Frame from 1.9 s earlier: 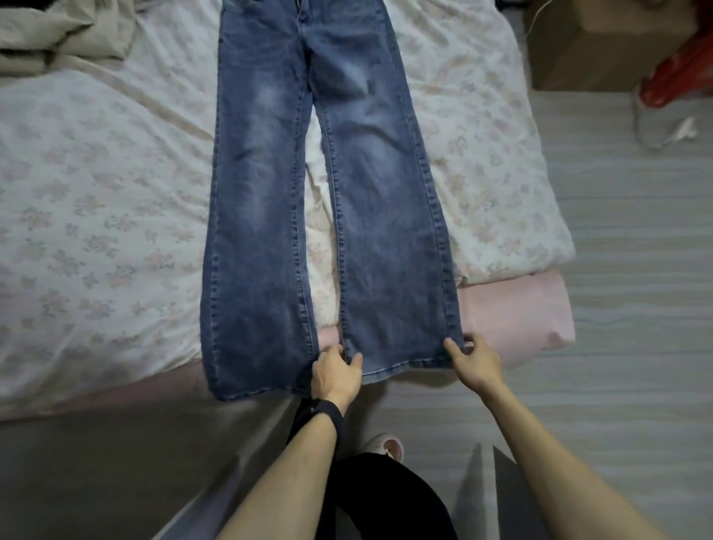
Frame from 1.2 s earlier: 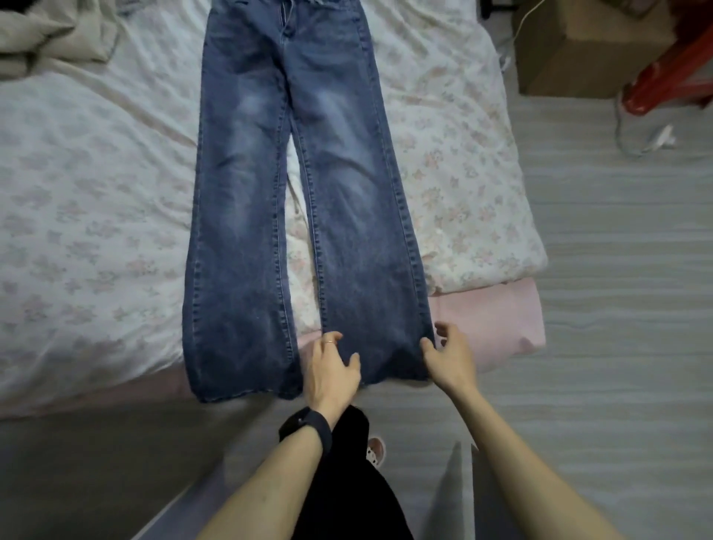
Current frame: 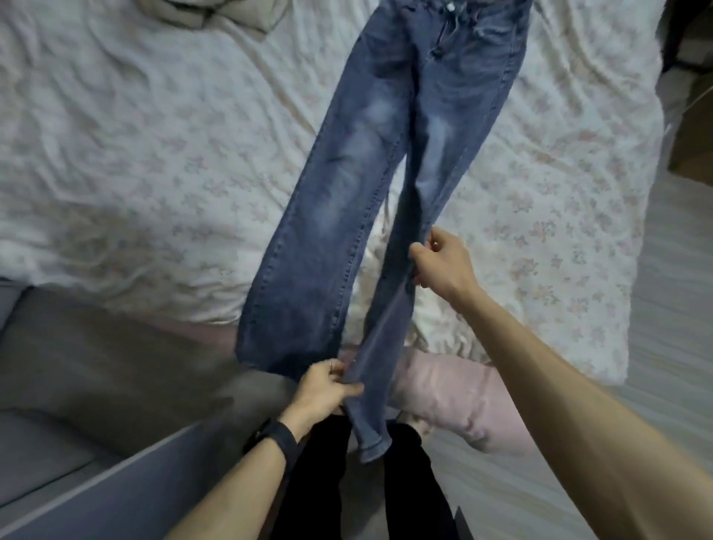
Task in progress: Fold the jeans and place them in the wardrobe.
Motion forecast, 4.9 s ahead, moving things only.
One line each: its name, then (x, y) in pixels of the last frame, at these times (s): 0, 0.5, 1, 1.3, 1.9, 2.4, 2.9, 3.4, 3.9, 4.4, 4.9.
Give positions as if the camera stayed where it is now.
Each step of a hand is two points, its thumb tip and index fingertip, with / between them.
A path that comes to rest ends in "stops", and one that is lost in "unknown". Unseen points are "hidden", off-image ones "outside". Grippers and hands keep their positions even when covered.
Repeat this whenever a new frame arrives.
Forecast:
blue jeans: (401, 189) (345, 183) (331, 170) (354, 181) (380, 162) (371, 148) (386, 136) (379, 147) (372, 130) (375, 162) (358, 157)
left hand: (361, 389)/(353, 381) (238, 345)/(234, 348) (243, 308)/(241, 308) (281, 223)/(279, 216) (342, 133)/(337, 139) (335, 115)/(328, 121) (389, 17)/(379, 28) (367, 12)/(362, 20) (394, 51)/(395, 25) (384, 76)/(387, 52) (282, 233)/(281, 226)
right hand: (417, 255)/(425, 256) (280, 221)/(286, 225) (274, 229)/(287, 229) (325, 171)/(343, 176) (414, 32)/(422, 36) (388, 71)/(386, 68) (436, 19)/(428, 34) (406, 2)/(414, 23) (422, 85)/(415, 119) (441, 90)/(450, 99) (335, 274)/(362, 254)

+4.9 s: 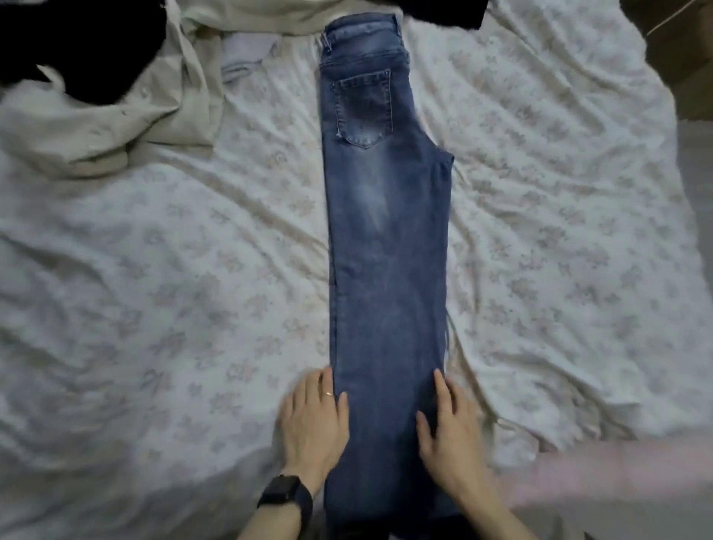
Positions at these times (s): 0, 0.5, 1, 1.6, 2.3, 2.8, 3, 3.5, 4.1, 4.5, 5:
blue jeans: (390, 267) (387, 304) (427, 438) outside (408, 299) (394, 255) (397, 248) (394, 246) (384, 177) (384, 196) (385, 200)
left hand: (343, 395)/(329, 375) (351, 504)/(342, 498) outside outside (337, 259)/(331, 269) (337, 228)/(332, 218) (335, 224)/(331, 221) (337, 215)/(328, 213) (310, 62)/(305, 55) (352, 143)/(346, 114) (376, 304)/(363, 275)
right hand: (421, 416)/(439, 377) (441, 534)/(445, 529) outside outside (511, 229)/(509, 258) (435, 220)/(447, 225) (448, 206)/(454, 218) (432, 201)/(446, 208) (414, 38)/(420, 42) (396, 166)/(396, 138) (423, 291)/(433, 260)

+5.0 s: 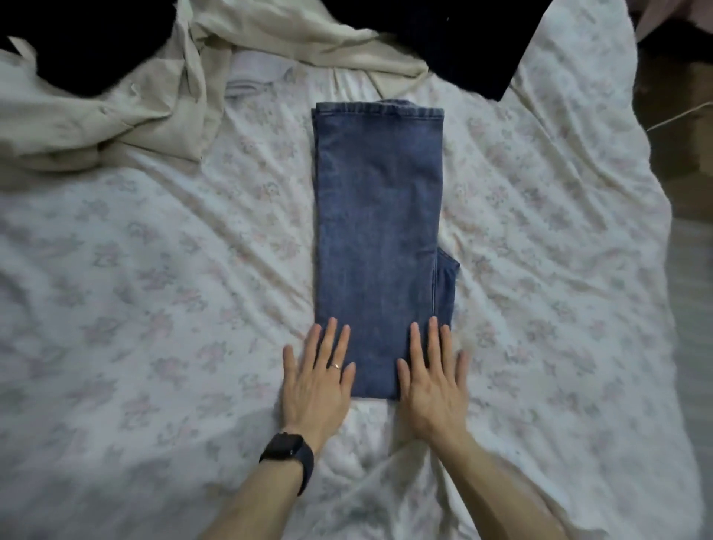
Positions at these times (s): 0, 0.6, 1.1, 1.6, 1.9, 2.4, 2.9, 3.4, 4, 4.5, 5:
blue jeans: (379, 254) (380, 264) (386, 429) (395, 526) (395, 427) (380, 363) (377, 361) (382, 357) (405, 363) stops
left hand: (350, 366)/(341, 330) (326, 376)/(315, 378) outside outside (328, 368)/(325, 366) (317, 282)/(312, 290) (372, 332)/(373, 292) (386, 305)/(372, 276) (349, 338)/(338, 328) (372, 336)/(365, 293) (347, 340)/(341, 330)
right hand: (402, 361)/(418, 327) (425, 378)/(428, 386) outside outside (469, 365)/(467, 372) (427, 287)/(428, 296) (383, 347)/(394, 310) (381, 421)/(435, 393) (483, 340)/(507, 321) (423, 370)/(447, 332) (459, 380)/(489, 322)

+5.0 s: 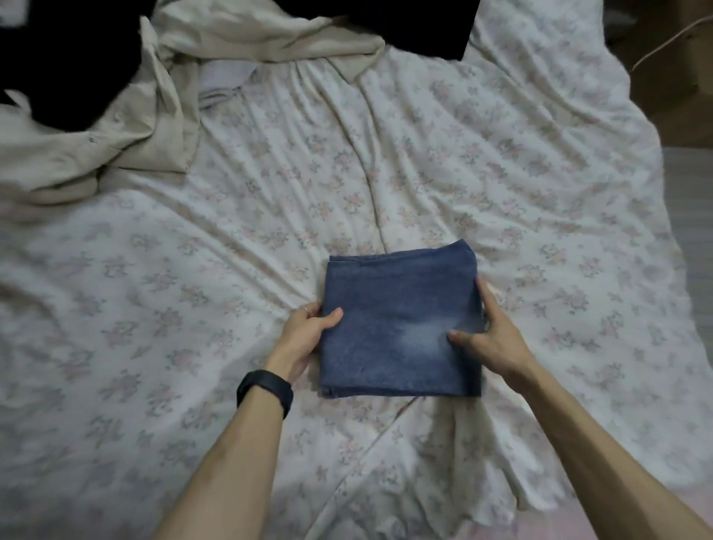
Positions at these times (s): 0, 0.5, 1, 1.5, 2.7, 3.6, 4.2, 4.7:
blue jeans: (399, 323) (467, 369) hidden hidden hidden hidden hidden hidden
left hand: (342, 312)/(337, 304) (303, 429)/(182, 312) unknown
right hand: (454, 333)/(476, 273) (521, 311)/(513, 157) unknown

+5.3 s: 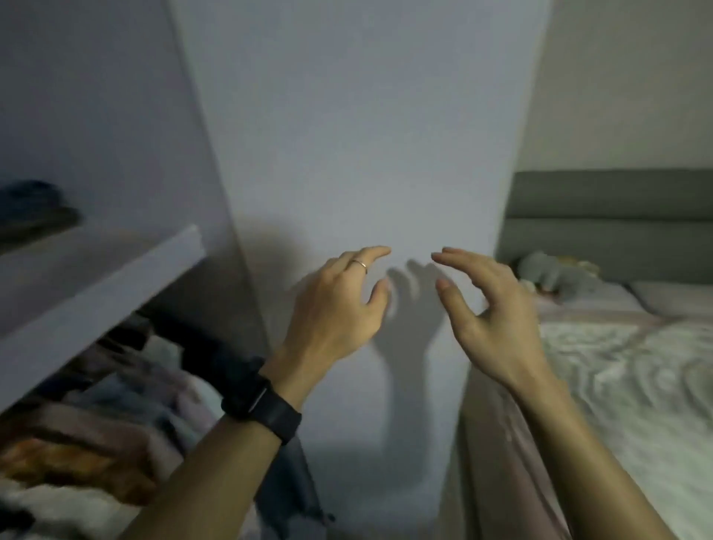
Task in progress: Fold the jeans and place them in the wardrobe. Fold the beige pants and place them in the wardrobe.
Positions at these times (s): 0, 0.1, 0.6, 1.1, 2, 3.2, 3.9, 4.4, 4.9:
left hand: (384, 283)/(388, 249) (494, 319)/(505, 287) outside outside outside outside outside outside outside
right hand: (442, 280)/(433, 257) (579, 313)/(571, 291) outside outside outside outside outside outside outside

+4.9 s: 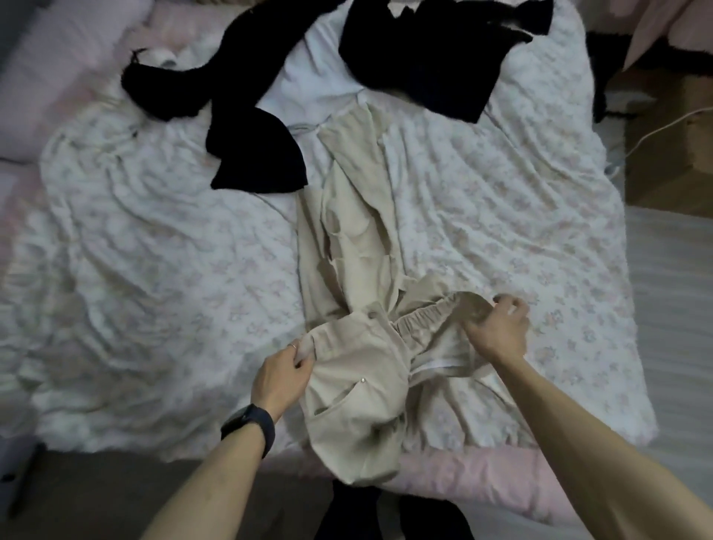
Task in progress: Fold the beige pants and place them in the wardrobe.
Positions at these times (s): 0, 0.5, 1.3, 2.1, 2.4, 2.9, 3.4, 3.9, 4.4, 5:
beige cargo pants: (368, 312) (340, 299) (316, 300) hidden hidden hidden hidden (475, 477) (443, 169) (423, 265)
left hand: (308, 352)/(301, 354) (262, 349)/(255, 339) (257, 305)/(256, 318) unknown
right hand: (464, 321)/(490, 305) (401, 265)/(407, 260) (387, 264)/(409, 269) unknown

